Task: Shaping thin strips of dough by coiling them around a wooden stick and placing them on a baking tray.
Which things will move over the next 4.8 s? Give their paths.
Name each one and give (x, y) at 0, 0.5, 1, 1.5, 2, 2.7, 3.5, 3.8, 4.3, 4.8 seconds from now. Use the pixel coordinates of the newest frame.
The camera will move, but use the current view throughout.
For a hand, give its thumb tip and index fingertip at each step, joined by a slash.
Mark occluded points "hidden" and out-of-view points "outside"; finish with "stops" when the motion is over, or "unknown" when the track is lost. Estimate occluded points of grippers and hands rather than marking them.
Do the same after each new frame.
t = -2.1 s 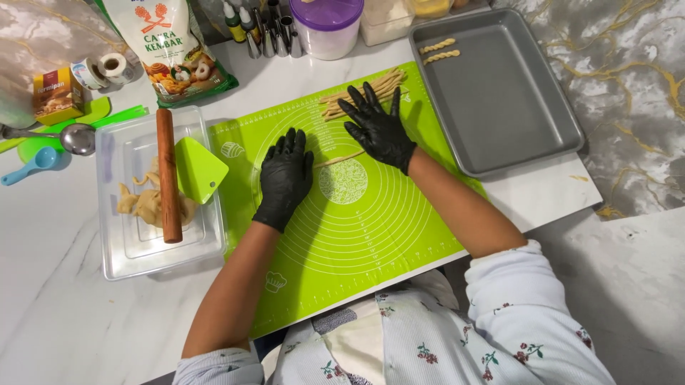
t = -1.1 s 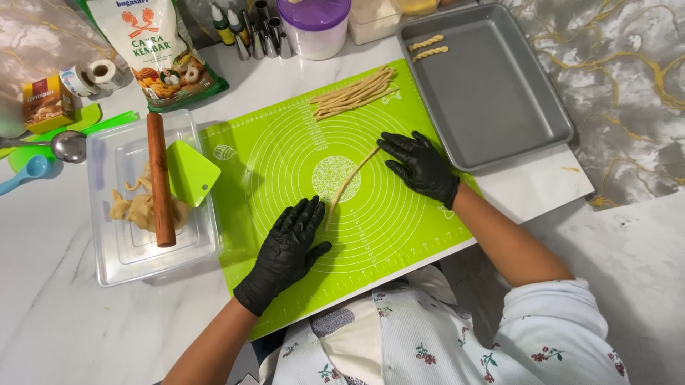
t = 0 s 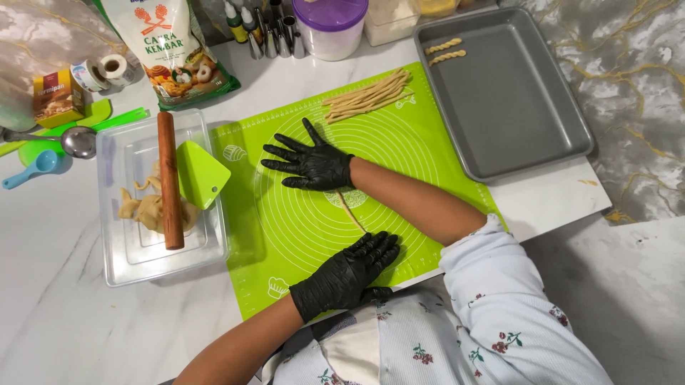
thin dough strip: (348, 210) (338, 189) (339, 200) (344, 192) (344, 192) (350, 190) (340, 176) stops
left hand: (393, 292)/(399, 248) (365, 268)/(380, 242) (331, 165)/(344, 137) (305, 176)/(316, 152) (316, 174)/(320, 163) (342, 184)/(344, 172) (318, 180)/(311, 168) (315, 181)/(314, 169) stops
right hand: (284, 184)/(262, 164) (357, 154)/(335, 132) (347, 278)/(319, 259) (388, 254)/(365, 246) (366, 229)/(362, 228) (357, 165)/(339, 151) (348, 173)/(348, 155) (352, 171)/(350, 160) stops

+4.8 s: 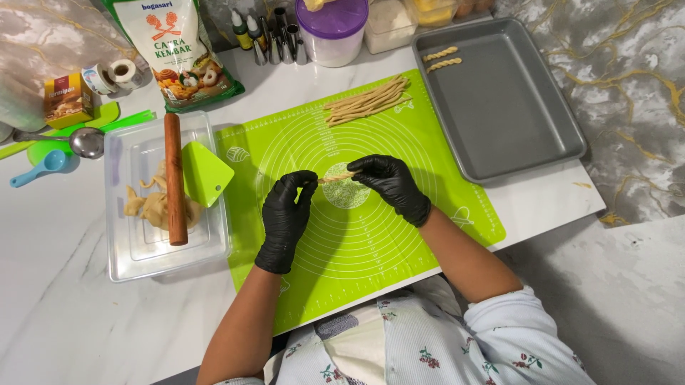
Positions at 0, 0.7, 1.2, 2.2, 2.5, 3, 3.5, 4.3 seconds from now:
thin dough strip: (336, 178) (336, 178) (336, 178) (385, 172) (475, 84) (446, 65) (448, 73) (453, 73)
left hand: (312, 183)/(314, 173) (321, 183)/(315, 170) (316, 182)/(309, 171) (346, 202)/(342, 174) (345, 209)/(347, 183) stops
right hand: (349, 174)/(348, 162) (348, 173)/(348, 159) (349, 177)/(349, 165) (391, 160)/(388, 152) (485, 65)/(481, 59) (456, 52)/(457, 46) (460, 57)/(458, 46) (342, 115)/(342, 108)

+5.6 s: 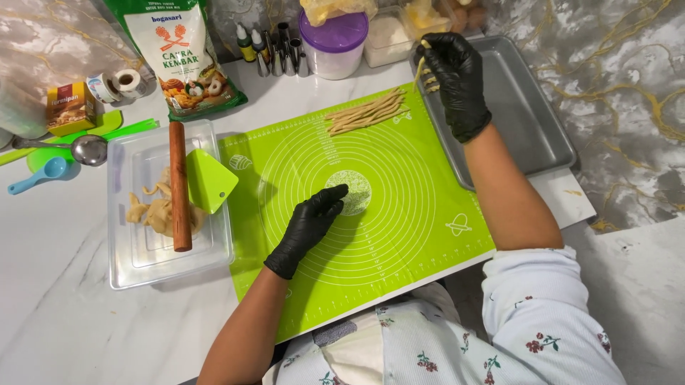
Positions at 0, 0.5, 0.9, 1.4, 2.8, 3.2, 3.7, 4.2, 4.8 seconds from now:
thin dough strip: (421, 64) (366, 184) (373, 228) (368, 238) (340, 174) (355, 200) (373, 222) (345, 189) (349, 190)
left hand: (341, 207)/(345, 189) (346, 212)/(354, 205) (335, 251)/(354, 228) (379, 284)/(375, 244) (305, 195)/(304, 181) (315, 227)/(317, 216) (382, 264)/(378, 227) (354, 205)/(341, 175) (350, 261)/(342, 223)
right hand: (424, 50)/(425, 38) (379, 170)/(375, 144) (392, 222)/(391, 217) (374, 259)/(365, 233) (374, 156)/(368, 149) (387, 177)/(390, 171) (382, 231)/(370, 208) (345, 186)/(336, 163) (372, 191)/(365, 165)

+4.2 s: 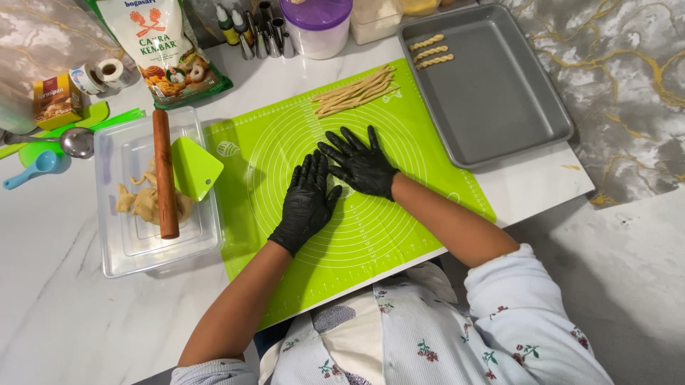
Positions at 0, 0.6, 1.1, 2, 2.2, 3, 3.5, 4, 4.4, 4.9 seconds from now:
thin dough strip: (330, 171) (333, 172) (316, 182) (315, 170) (323, 175) (327, 171) (330, 176) (337, 168) (321, 167) (318, 166)
left hand: (340, 188)/(325, 157) (335, 244)/(327, 205) (344, 252)/(339, 217) (296, 159)/(305, 140) (335, 139)/(341, 116) (294, 149)/(301, 138) (321, 158)/(322, 145) (338, 169)/(336, 155) (306, 161)/(303, 152) (298, 164)/(294, 157)
right hand: (330, 169)/(320, 145) (358, 173)/(349, 147) (294, 153)/(274, 132) (316, 232)/(288, 211) (317, 238)/(291, 219) (367, 215)/(347, 214) (346, 184)/(344, 178) (330, 163)/(331, 137) (334, 162)/(319, 167) (331, 164)/(326, 152)

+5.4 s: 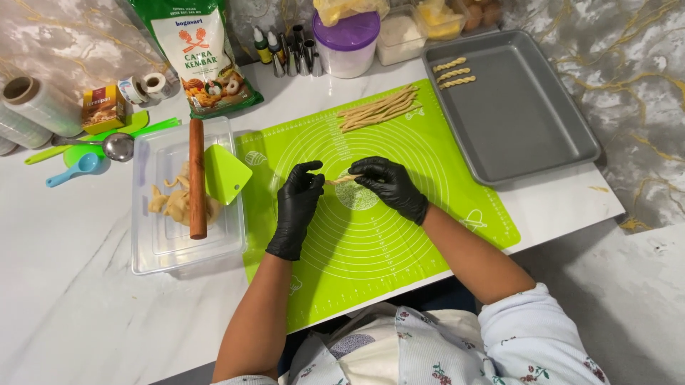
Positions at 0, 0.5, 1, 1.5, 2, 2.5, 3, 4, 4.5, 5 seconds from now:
thin dough strip: (340, 180) (338, 176) (342, 173) (341, 171) (342, 172) (336, 171) (345, 176) (431, 138) (456, 81) (462, 89)
left hand: (323, 176)/(321, 166) (329, 181)/(325, 170) (324, 180)/(323, 169) (324, 182)/(326, 168) (325, 180)/(322, 168) (318, 174)/(316, 163) (322, 176)/(325, 176) (351, 204)/(354, 182) stops
right hand: (352, 178)/(349, 167) (353, 173)/(351, 162) (354, 172)/(353, 160) (357, 164)/(354, 156) (354, 169)/(354, 157) (353, 171)/(352, 161) (356, 169)/(354, 161) (435, 125)/(426, 115) (464, 62)/(458, 54) (486, 71)/(487, 64)

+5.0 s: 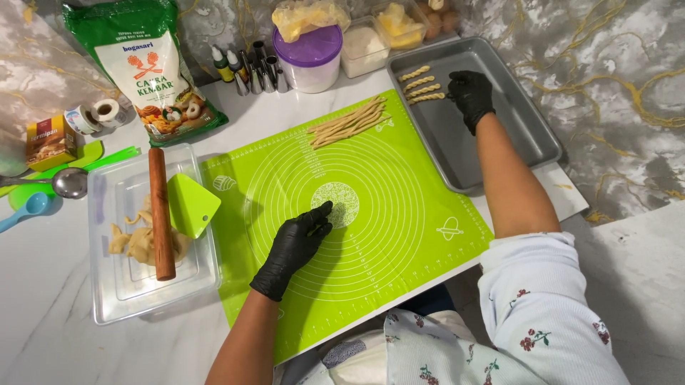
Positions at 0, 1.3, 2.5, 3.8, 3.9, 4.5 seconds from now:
thin dough strip: hidden (330, 95) (354, 242) (336, 205) (334, 205) (331, 188)
left hand: (329, 228)/(330, 205) (321, 219)/(322, 197) (326, 263)/(333, 240) (326, 233)/(309, 197) (327, 255)/(310, 218) (322, 209)/(312, 180)
right hand: (450, 81)/(450, 74) (339, 90)/(337, 89) (379, 237)/(373, 228) (348, 194)/(338, 167) (358, 212)/(348, 184) (340, 186)/(332, 159)

